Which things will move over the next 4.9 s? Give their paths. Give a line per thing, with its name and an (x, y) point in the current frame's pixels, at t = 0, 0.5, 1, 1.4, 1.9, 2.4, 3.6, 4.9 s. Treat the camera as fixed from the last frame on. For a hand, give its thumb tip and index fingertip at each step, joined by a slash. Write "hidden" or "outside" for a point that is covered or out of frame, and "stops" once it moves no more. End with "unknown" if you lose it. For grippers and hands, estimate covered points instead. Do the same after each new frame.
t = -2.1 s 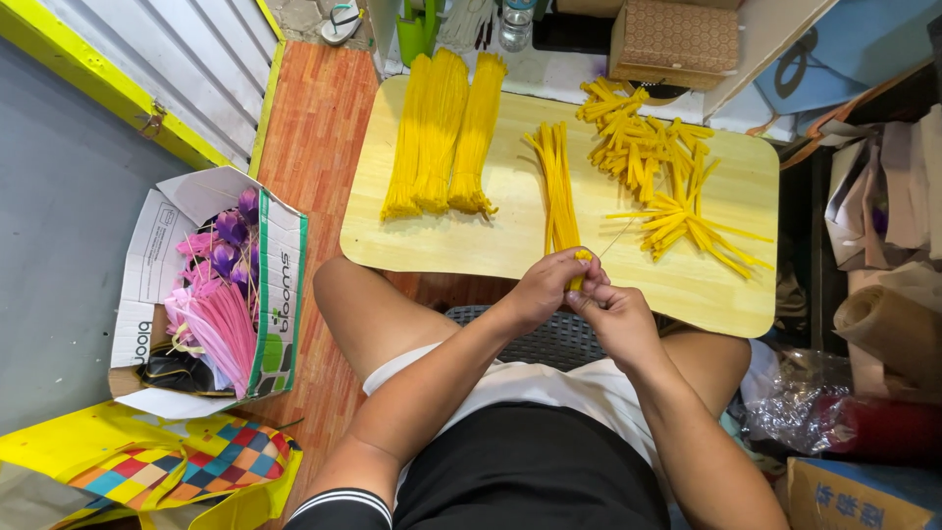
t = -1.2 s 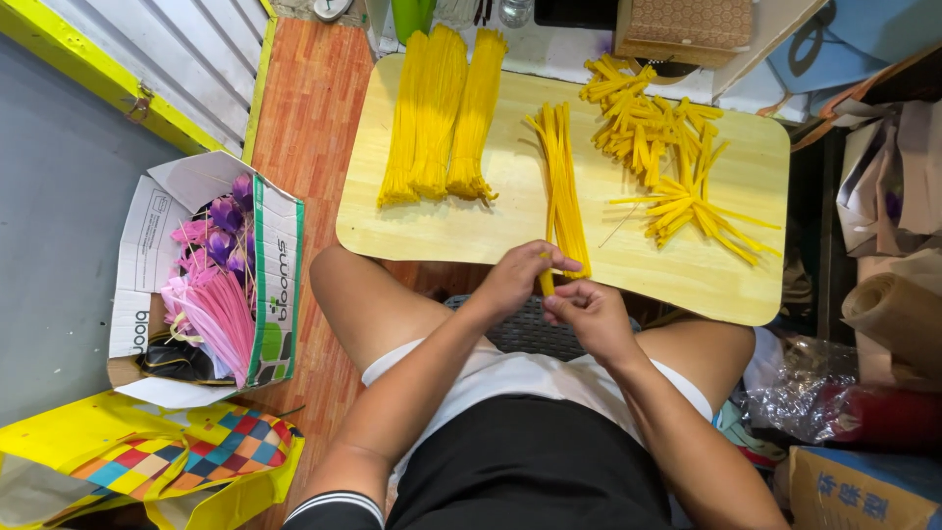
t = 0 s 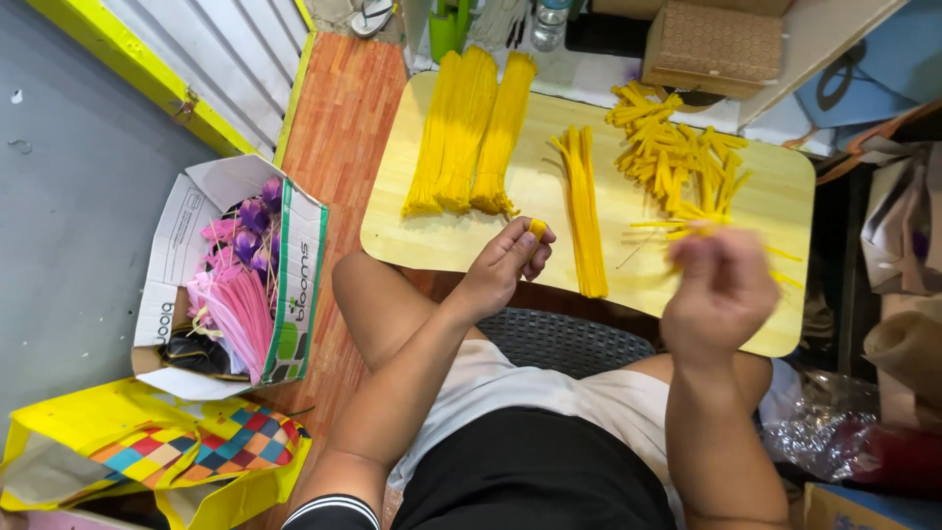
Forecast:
yellow pipe cleaner: (536, 231) (583, 257) (592, 256) (594, 266) (531, 229) (536, 237) (585, 304) (585, 287)
yellow pipe cleaner: (689, 243) (620, 303) (633, 309) (637, 304) (598, 268) (679, 281) (654, 270) (594, 287)
left hand: (534, 234)/(550, 244) (577, 259)/(595, 264) (585, 259)/(603, 264) (594, 269)/(605, 272) (531, 230)/(545, 225) (550, 239)/(558, 246) (614, 302)/(618, 303) (582, 287)/(583, 287)
right hand: (701, 234)/(687, 246) (603, 284)/(602, 280) (612, 283)/(609, 283) (613, 285)/(622, 272) (659, 326)/(666, 309) (826, 306)/(803, 303) (732, 228)/(720, 228) (603, 287)/(616, 290)

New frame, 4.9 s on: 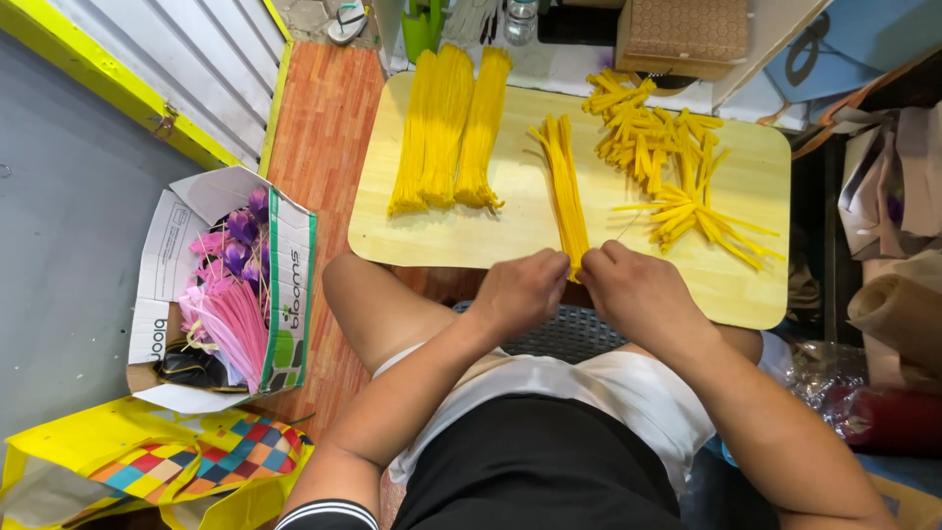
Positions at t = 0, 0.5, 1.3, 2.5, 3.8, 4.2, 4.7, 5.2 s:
yellow pipe cleaner: (577, 274) (620, 270) (612, 302) (594, 297) (718, 228) stops
yellow pipe cleaner: hidden hidden hidden hidden hidden (572, 202) (590, 188) (547, 293)
left hand: (565, 274)/(566, 274) (570, 287)/(567, 279) (579, 317)/(588, 315) (572, 312)/(572, 311) (536, 277)/(536, 279) (523, 280)/(524, 280) (537, 259)/(538, 262) (527, 207)/(538, 215)
right hand: (585, 272)/(598, 275) (585, 276)/(574, 288) (600, 313)/(591, 308) (590, 306)/(593, 310) (604, 205)/(614, 197) (555, 206)/(570, 206) (587, 198)/(587, 202) (553, 320)/(548, 302)

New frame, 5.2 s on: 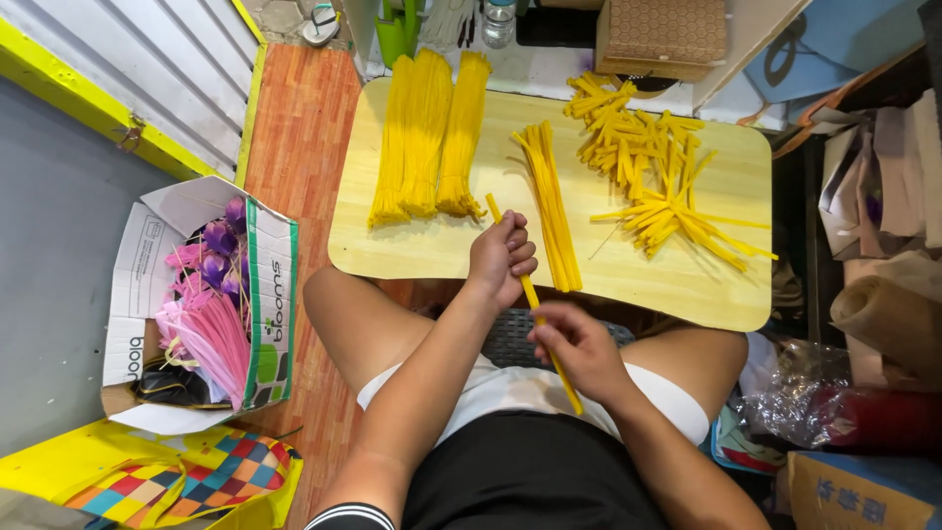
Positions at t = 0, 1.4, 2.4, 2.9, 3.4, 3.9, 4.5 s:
yellow pipe cleaner: (533, 302) (528, 270) (523, 269) (535, 302) (553, 281) (553, 288) (547, 290)
left hand: (510, 215)/(522, 223) (518, 235)/(517, 245) (521, 243)/(516, 248) (537, 264)/(540, 269) (547, 269)/(562, 272) (558, 271)/(573, 286) (551, 263)/(563, 285)
right hand: (540, 329)/(534, 311) (552, 314)/(538, 312) (532, 317)/(532, 310) (556, 309)/(530, 306) (553, 302)/(544, 309) (549, 307)/(545, 310) (547, 309)/(539, 305)

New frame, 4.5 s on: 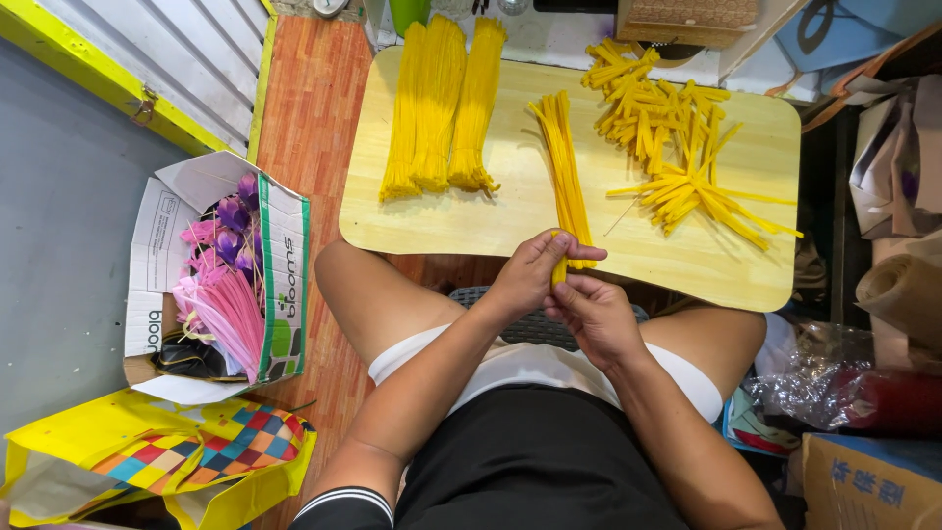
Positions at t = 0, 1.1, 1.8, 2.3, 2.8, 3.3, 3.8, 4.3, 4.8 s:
yellow pipe cleaner: (559, 265) (524, 234) (494, 203) (524, 197) (552, 200) (558, 204) (560, 206) (562, 220) (552, 229)
yellow pipe cleaner: hidden hidden (574, 125) (657, 209) (618, 238) (624, 241) (614, 249) (610, 288) (602, 239)
left hand: (563, 236)/(575, 259) (519, 236)/(526, 243) (492, 209)/(506, 210) (525, 201)/(537, 210) (548, 205)/(569, 197) (557, 210)/(574, 198) (560, 212)/(577, 198) (575, 220)/(588, 207) (569, 232)/(581, 212)
right hand: (559, 284)/(550, 280) (551, 156)/(551, 142) (579, 105)/(574, 104) (701, 130)/(706, 125) (590, 214)/(594, 209) (601, 212)/(606, 216) (591, 216)/(594, 219) (596, 223)/(589, 231) (591, 238)/(593, 225)

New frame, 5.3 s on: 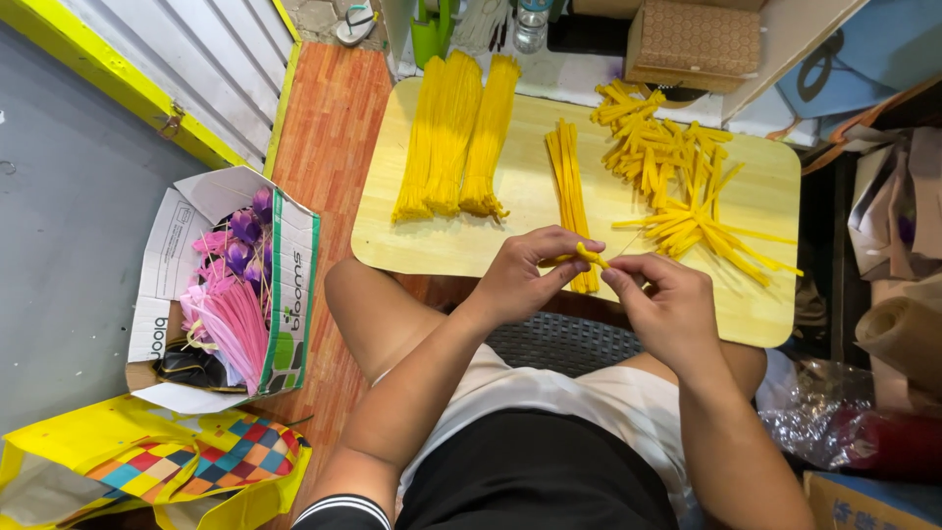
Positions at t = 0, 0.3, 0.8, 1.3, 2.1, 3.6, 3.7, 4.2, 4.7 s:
yellow pipe cleaner: (567, 256) (523, 225) (523, 234) (575, 272) (602, 281) hidden hidden hidden hidden
yellow pipe cleaner: (615, 272) (596, 260) (651, 260) (589, 322) (637, 259) (599, 260) (588, 276) (638, 306) (614, 328)
left hand: (589, 261)/(602, 241) (532, 233)/(544, 222) (539, 232)/(547, 243) (585, 278)/(587, 296) (608, 283)/(619, 291) (560, 273)/(560, 271) (564, 273)/(564, 268) (583, 298)/(584, 287) (587, 315)/(580, 326)
right hand: (606, 268)/(605, 261) (645, 294)/(644, 281) (809, 263)/(784, 261) (575, 256)/(573, 242) (742, 199)/(708, 196) (588, 285)/(605, 286) (585, 274)/(605, 290) (600, 287)/(592, 301) (607, 314)/(601, 289)

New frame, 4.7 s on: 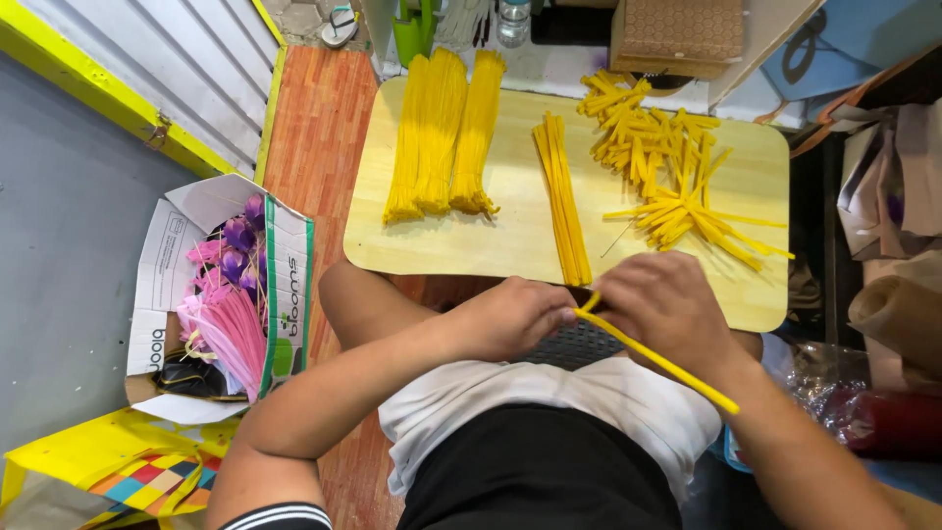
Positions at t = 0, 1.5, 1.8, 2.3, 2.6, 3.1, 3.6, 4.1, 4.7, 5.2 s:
yellow pipe cleaner: hidden hidden hidden (620, 270) (732, 199) hidden hidden hidden hidden hidden
yellow pipe cleaner: (603, 322) (588, 284) (579, 286) (601, 269) (727, 181) (683, 217) hidden hidden hidden hidden
pair of yellow pipe cleaners: hidden hidden hidden hidden hidden hidden (574, 218) (565, 242) (542, 282) (544, 289)
left hand: (576, 310)/(570, 322) (559, 300)/(563, 302) (576, 296)/(580, 312) (603, 296)/(602, 275) (546, 278)/(557, 282) (532, 266)/(540, 269) (527, 263)/(535, 267) (561, 201)/(572, 200) (507, 176)/(515, 198) (506, 174)/(498, 201)
right hand: (596, 308)/(588, 284) (580, 296)/(581, 300) (590, 297)/(592, 286) (626, 282)/(636, 271) (741, 209)/(744, 195) (567, 222)/(568, 219) (566, 218)/(571, 222) (576, 237)/(580, 232) (549, 321)/(544, 306) (563, 322)/(541, 311)

